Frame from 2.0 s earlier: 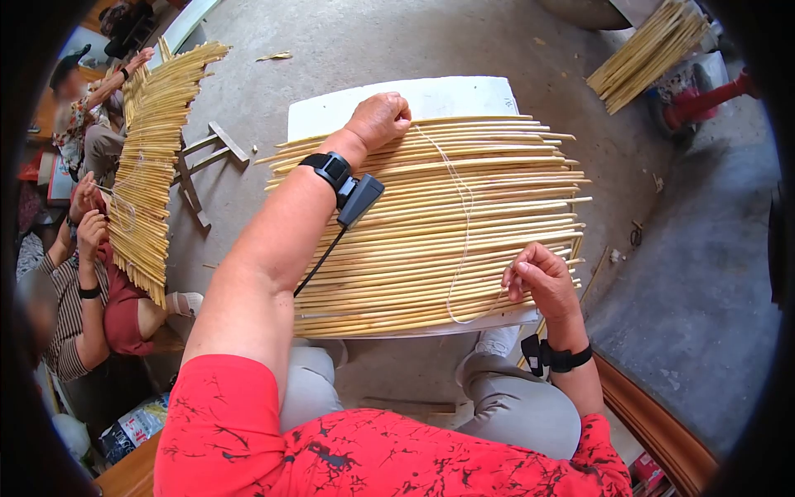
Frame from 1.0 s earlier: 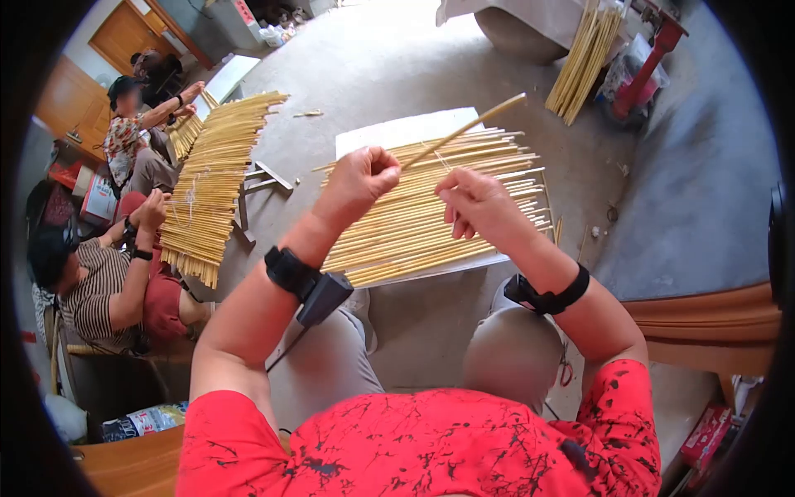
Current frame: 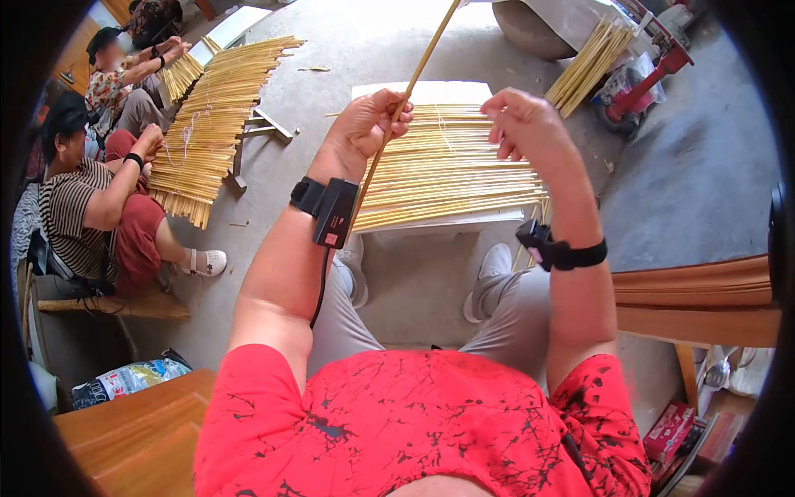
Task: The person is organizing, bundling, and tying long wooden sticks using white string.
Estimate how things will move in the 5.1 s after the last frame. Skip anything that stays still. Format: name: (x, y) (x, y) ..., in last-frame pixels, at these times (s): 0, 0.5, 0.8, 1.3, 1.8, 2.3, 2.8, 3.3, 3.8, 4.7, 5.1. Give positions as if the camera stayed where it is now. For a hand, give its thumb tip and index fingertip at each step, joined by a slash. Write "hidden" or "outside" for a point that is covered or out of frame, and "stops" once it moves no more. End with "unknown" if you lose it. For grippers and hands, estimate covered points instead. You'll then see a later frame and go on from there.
single long wooden stick: (401, 106) (419, 109) (435, 86) (557, 161) (566, 243) (548, 209) stops
white string: (441, 127) (441, 146) (439, 154) (436, 168) stops
left hand: (401, 89)/(406, 96) (426, 105)/(427, 109) (436, 107)/(435, 111) (488, 127)/(494, 104) (456, 231)/(463, 220) (400, 147)/(401, 115) (417, 123)/(406, 101) stops
right hand: (491, 107)/(484, 110) (465, 132)/(463, 140) (468, 145)/(466, 157) (570, 172)/(571, 148) (570, 265)/(568, 273) (574, 200)/(580, 192) (513, 109)/(516, 100) (488, 121)/(504, 105) (468, 130)/(486, 110) (480, 169)/(495, 143) (476, 173)/(493, 142)

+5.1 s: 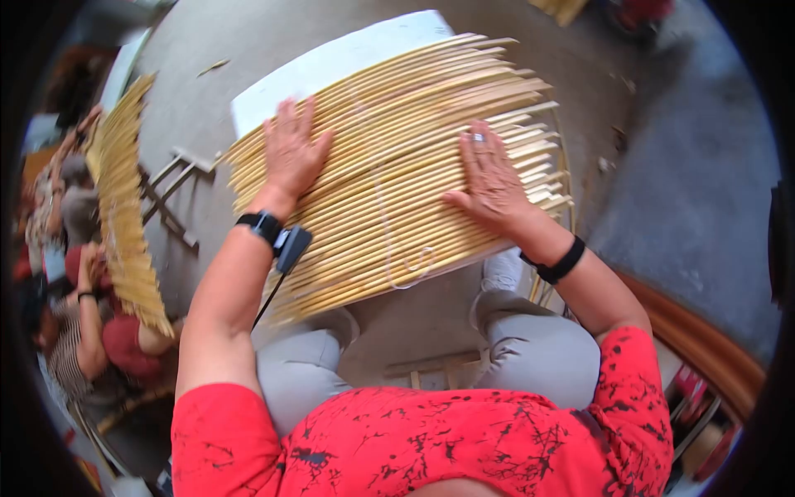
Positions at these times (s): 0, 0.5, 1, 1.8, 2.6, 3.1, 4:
small bunch of loose wooden sticks: (542, 286) (542, 286) (542, 286) (542, 286) (542, 286) (542, 286) (562, 241)
left hand: (328, 129)/(310, 94) (334, 155)/(305, 119) (322, 148)/(297, 115) (257, 226)/(235, 186) (221, 347)/(207, 297) (237, 437)/(200, 389) (226, 435)/(199, 393)
right hand: (446, 191)/(466, 129) (443, 191)/(457, 132) (441, 190)/(457, 133) (449, 182)/(459, 129) (546, 325)/(559, 316) (569, 247)/(572, 240) (520, 300)/(554, 284)

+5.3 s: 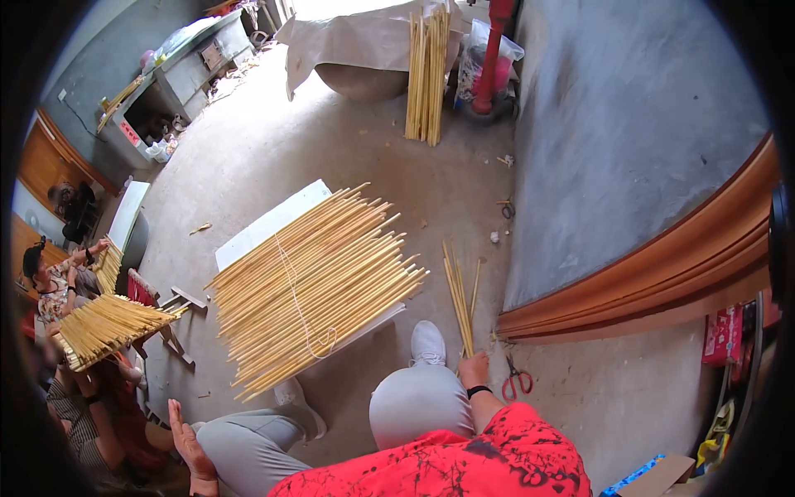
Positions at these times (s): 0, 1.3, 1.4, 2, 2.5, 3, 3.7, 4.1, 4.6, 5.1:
flat panel of joined wooden sticks: (426, 77) (426, 77) (426, 77) (426, 77) (374, 84) (386, 82) (369, 93) (329, 120) (318, 175) (318, 175)
small bunch of loose wooden sticks: (463, 311) (463, 146) (461, 130) (451, 130) (387, 138) (398, 133) (429, 123) (428, 104) (437, 189) (415, 178)
left hand: (184, 424)/(171, 399) (213, 390)/(207, 364) (210, 382)/(207, 357) (191, 357)/(190, 343) (199, 348)/(197, 331) (197, 348)/(196, 331) (269, 250)/(257, 230) unknown
right hand: (467, 356)/(478, 352) (456, 171)/(461, 179) (455, 156)/(462, 162) (464, 163)/(469, 164) (393, 159)/(402, 161) (401, 158)/(412, 156) (432, 148)/(446, 148) (464, 105)/(463, 99) (442, 212)/(456, 216) (396, 189)/(386, 180)

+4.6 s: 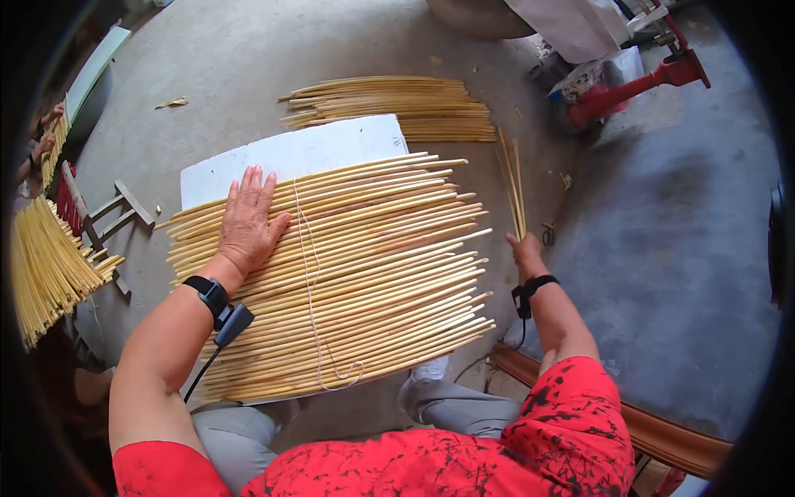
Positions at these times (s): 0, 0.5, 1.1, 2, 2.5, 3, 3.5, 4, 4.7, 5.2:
mat of wooden sticks threaded on string: (323, 276) (323, 276) (323, 276) (323, 276) (323, 276) (323, 276) (323, 276) (323, 276) (307, 276) (296, 377)
flat panel of joined wooden sticks: (397, 106) (397, 106) (397, 106) (388, 112) (397, 109) (414, 110) (531, 131) (628, 286) (618, 470) outside
small bunch of loose wooden sticks: (514, 199) (492, 166) stops
white string: (311, 292) (311, 292) (311, 292) (311, 292) (311, 292) (311, 292) (311, 292) (302, 269) (289, 241) hidden
right hand: (506, 226)/(516, 238) (462, 164)/(454, 145) (440, 148)/(433, 129) (431, 149)/(428, 145) (434, 154)/(432, 148) (448, 137)/(445, 134) (599, 87)/(599, 77) (745, 258)/(744, 239) (747, 350)/(767, 310) (734, 394)/(741, 354)

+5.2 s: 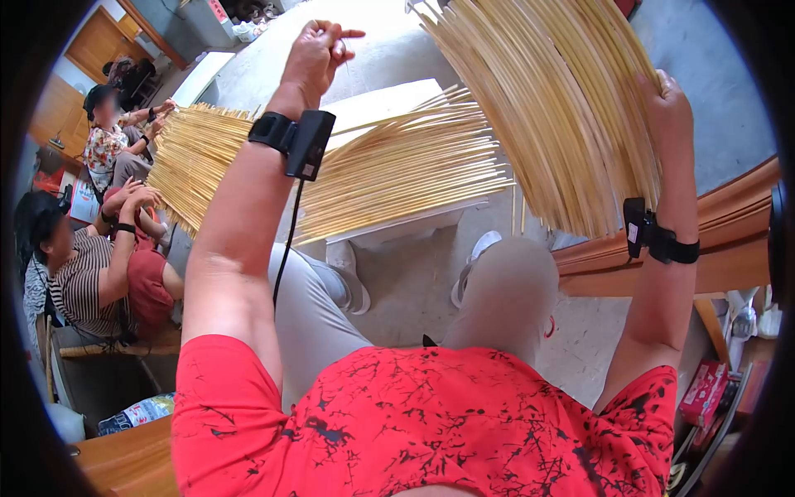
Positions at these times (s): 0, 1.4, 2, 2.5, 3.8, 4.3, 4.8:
mat of wooden sticks threaded on string: (391, 168) (301, 249) (258, 359) (237, 358) (238, 308) (249, 330) (242, 342)
flat panel of joined wooden sticks: (565, 106) (549, 97) (502, 61) (402, 165) (414, 158) (424, 152) (441, 146)
white string: hidden (168, 271) (48, 360) hidden hidden (45, 354) (44, 354)
left hand: (330, 13)/(336, 17) (49, 139)/(60, 149) unknown
right hand: (639, 70)/(646, 69) (623, 46)/(635, 39) (531, 28)/(537, 19) (452, 103)/(444, 115) (431, 192)/(428, 195) (452, 174)/(452, 173) (440, 183)/(440, 179)

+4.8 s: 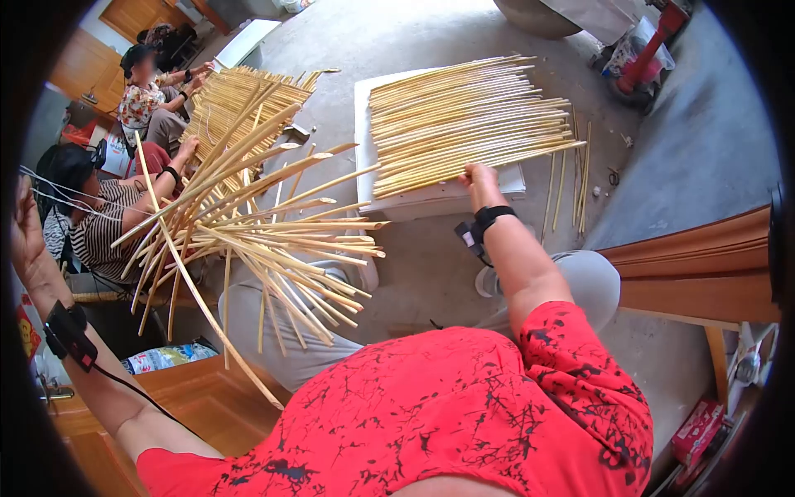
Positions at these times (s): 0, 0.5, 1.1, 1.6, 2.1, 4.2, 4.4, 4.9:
mat of wooden sticks threaded on string: (236, 230) (241, 215) (248, 192) (244, 190) (235, 197) hidden (477, 76) (465, 90)
flat panel of joined wooden sticks: (470, 124) (457, 127) (458, 130) (452, 149) (449, 164) (416, 155) stops
white string: (65, 193) (69, 188) (82, 173) (77, 183) (70, 219) hidden hidden (449, 6)
right hand: (465, 159)/(467, 156) (434, 181)/(439, 173) (446, 182)/(451, 174) (433, 81)/(427, 74) (416, 87)/(414, 77) unknown

